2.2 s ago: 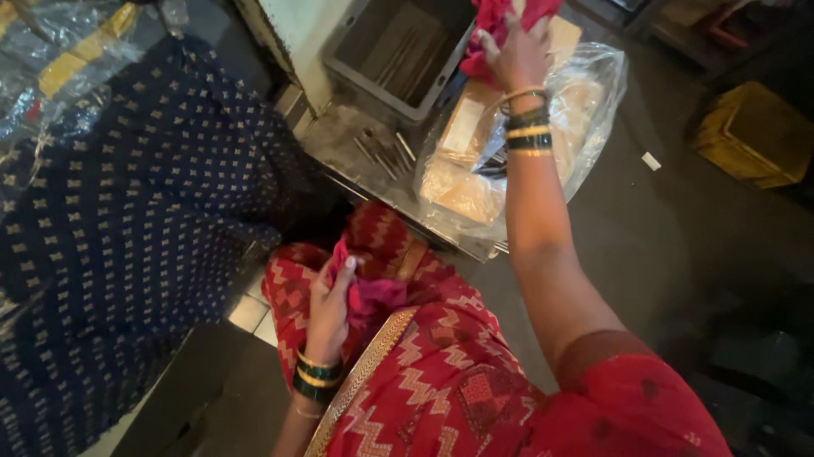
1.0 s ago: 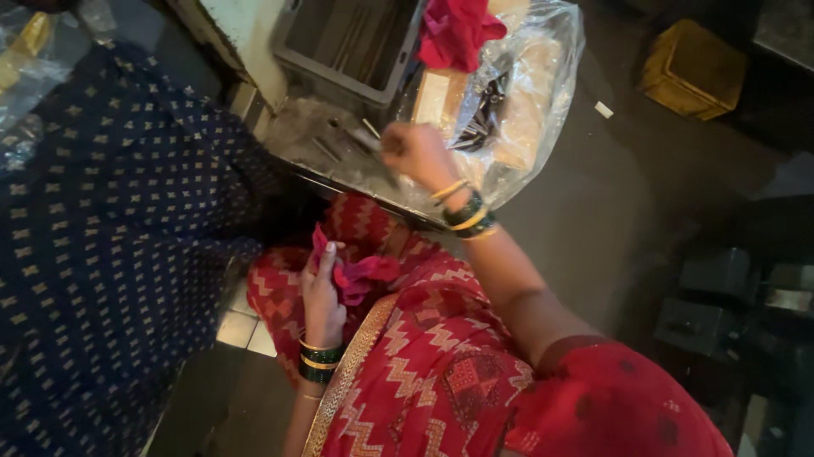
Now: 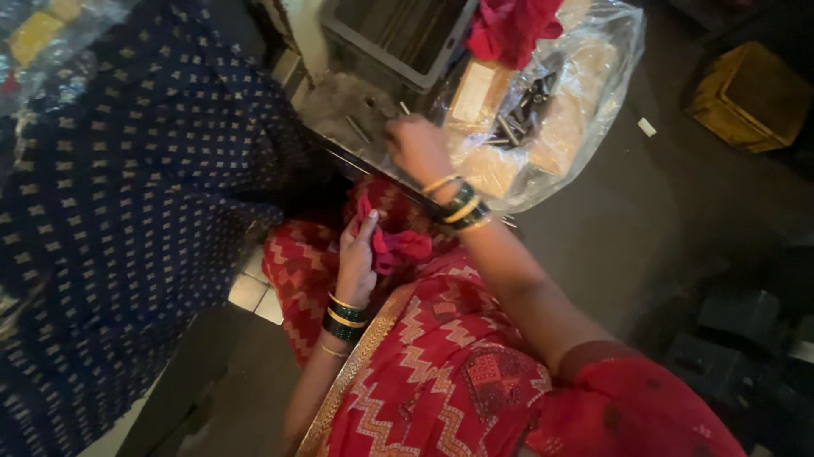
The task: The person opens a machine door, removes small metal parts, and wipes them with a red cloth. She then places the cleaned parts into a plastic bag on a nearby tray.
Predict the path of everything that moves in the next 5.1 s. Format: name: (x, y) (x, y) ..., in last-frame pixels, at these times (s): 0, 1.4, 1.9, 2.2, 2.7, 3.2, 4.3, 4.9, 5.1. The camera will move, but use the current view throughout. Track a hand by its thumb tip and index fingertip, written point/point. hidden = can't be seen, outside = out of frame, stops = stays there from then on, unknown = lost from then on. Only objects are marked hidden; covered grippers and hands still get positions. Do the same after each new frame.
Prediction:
short metal tube: (359, 129) (409, 124) (437, 114) (514, 91) hidden hidden hidden hidden hidden
short metal tube: (406, 110) (406, 110) (406, 110) (406, 110) (406, 110) hidden (389, 111) (398, 125) (404, 131)
right hand: (392, 141)/(393, 135) (421, 130)/(418, 110) (447, 117)/(453, 99) (509, 105)/(517, 88) (441, 113)/(444, 96) (408, 131)/(404, 117) (396, 122)/(396, 101) (403, 136)/(403, 112) (413, 138)/(412, 113)

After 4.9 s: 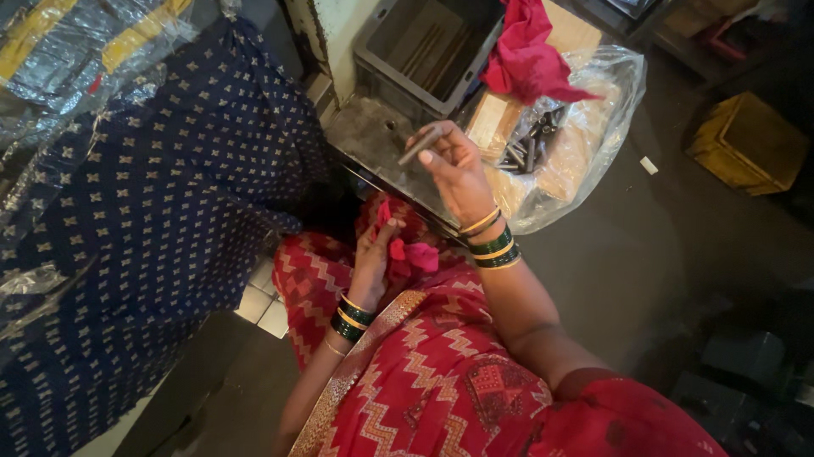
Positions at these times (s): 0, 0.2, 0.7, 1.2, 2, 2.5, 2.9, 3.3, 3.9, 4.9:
small red wiping cloth: (406, 248) (406, 248) (411, 250) (408, 255) (408, 260) (412, 266) (402, 260) stops
short metal tube: (420, 146) (425, 152) (441, 192) (424, 159) (526, 150) hidden hidden hidden hidden hidden
short metal tube: (411, 146) (411, 146) (411, 146) (411, 146) (411, 146) (411, 146) (406, 147) (402, 148) (433, 159) (425, 171)
right hand: (423, 157)/(424, 135) (431, 159)/(432, 137) (444, 196)/(443, 162) (433, 171)/(433, 150) (517, 158)/(527, 141) (463, 154)/(465, 140) (413, 161)/(412, 163) (402, 158)/(403, 152) (427, 169)/(433, 152) (429, 187)/(429, 168)

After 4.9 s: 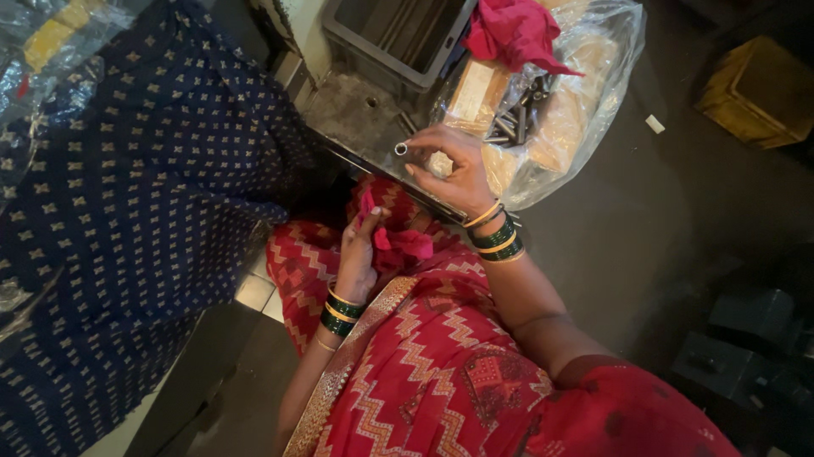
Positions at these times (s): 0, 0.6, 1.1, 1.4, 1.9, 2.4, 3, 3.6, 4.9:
short metal tube: (401, 150) (725, 100) (604, 93) (516, 136) hidden hidden hidden hidden hidden
short metal tube: (404, 127) (404, 127) (404, 127) (404, 127) (404, 127) (398, 129) (390, 131) (420, 143) (648, 97)
left hand: (375, 210)/(385, 211) (385, 214)/(394, 215) (389, 213)/(398, 216) (385, 216)/(393, 218) (389, 215)/(398, 217) (375, 214)/(384, 216) (358, 215)/(370, 217) (362, 214)/(377, 215) (386, 214)/(398, 216)
right hand: (411, 165)/(409, 144) (715, 123)/(733, 117) (612, 110)/(614, 90) (527, 143)/(519, 127) (461, 132)/(462, 122) (402, 149)/(403, 148) (401, 142)/(397, 118) (420, 160)/(414, 138) (647, 117)/(671, 86)

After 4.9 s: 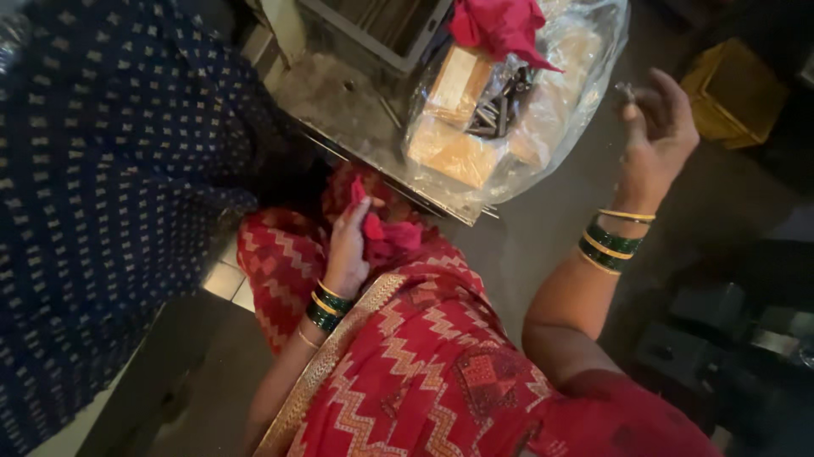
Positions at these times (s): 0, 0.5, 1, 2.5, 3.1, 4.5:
small red wiping cloth: (385, 232) (385, 238) (378, 244) (366, 239) (374, 240) (375, 226)
short metal tube: (627, 94) (468, 130) (503, 106) hidden hidden hidden
short metal tube: (390, 113) (390, 113) (390, 113) hidden (380, 125) (494, 103)
left hand: (362, 203)/(374, 204) (360, 210)/(373, 213) (354, 212)/(365, 214) (338, 209)/(352, 212) (347, 210)/(359, 212) (346, 193)/(358, 196)
right hand: (625, 114)/(650, 84) (460, 136)/(483, 99) (497, 124)/(516, 92) (384, 118)/(385, 118) (382, 142)/(381, 119) (495, 118)/(488, 95)

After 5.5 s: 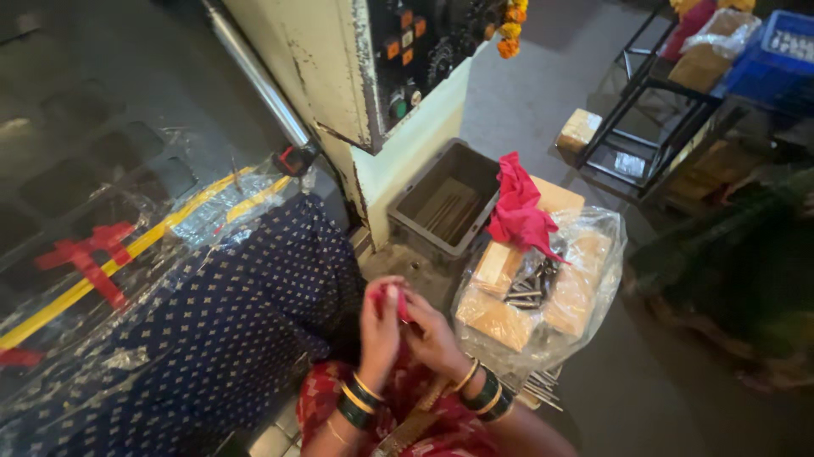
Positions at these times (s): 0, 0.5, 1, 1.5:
small red wiping cloth: (394, 303) (277, 101) (272, 116) (220, 156)
sliding machine door with window and blue patterned cover: (146, 254) (128, 263) (137, 269) (136, 279)
left hand: (392, 287)/(396, 278) (304, 84)/(249, 64) (300, 91)/(290, 99) (245, 136)/(239, 149)
right hand: (402, 326)/(392, 303) (457, 309)/(452, 292) (440, 339)/(431, 318) (494, 247)/(486, 233)

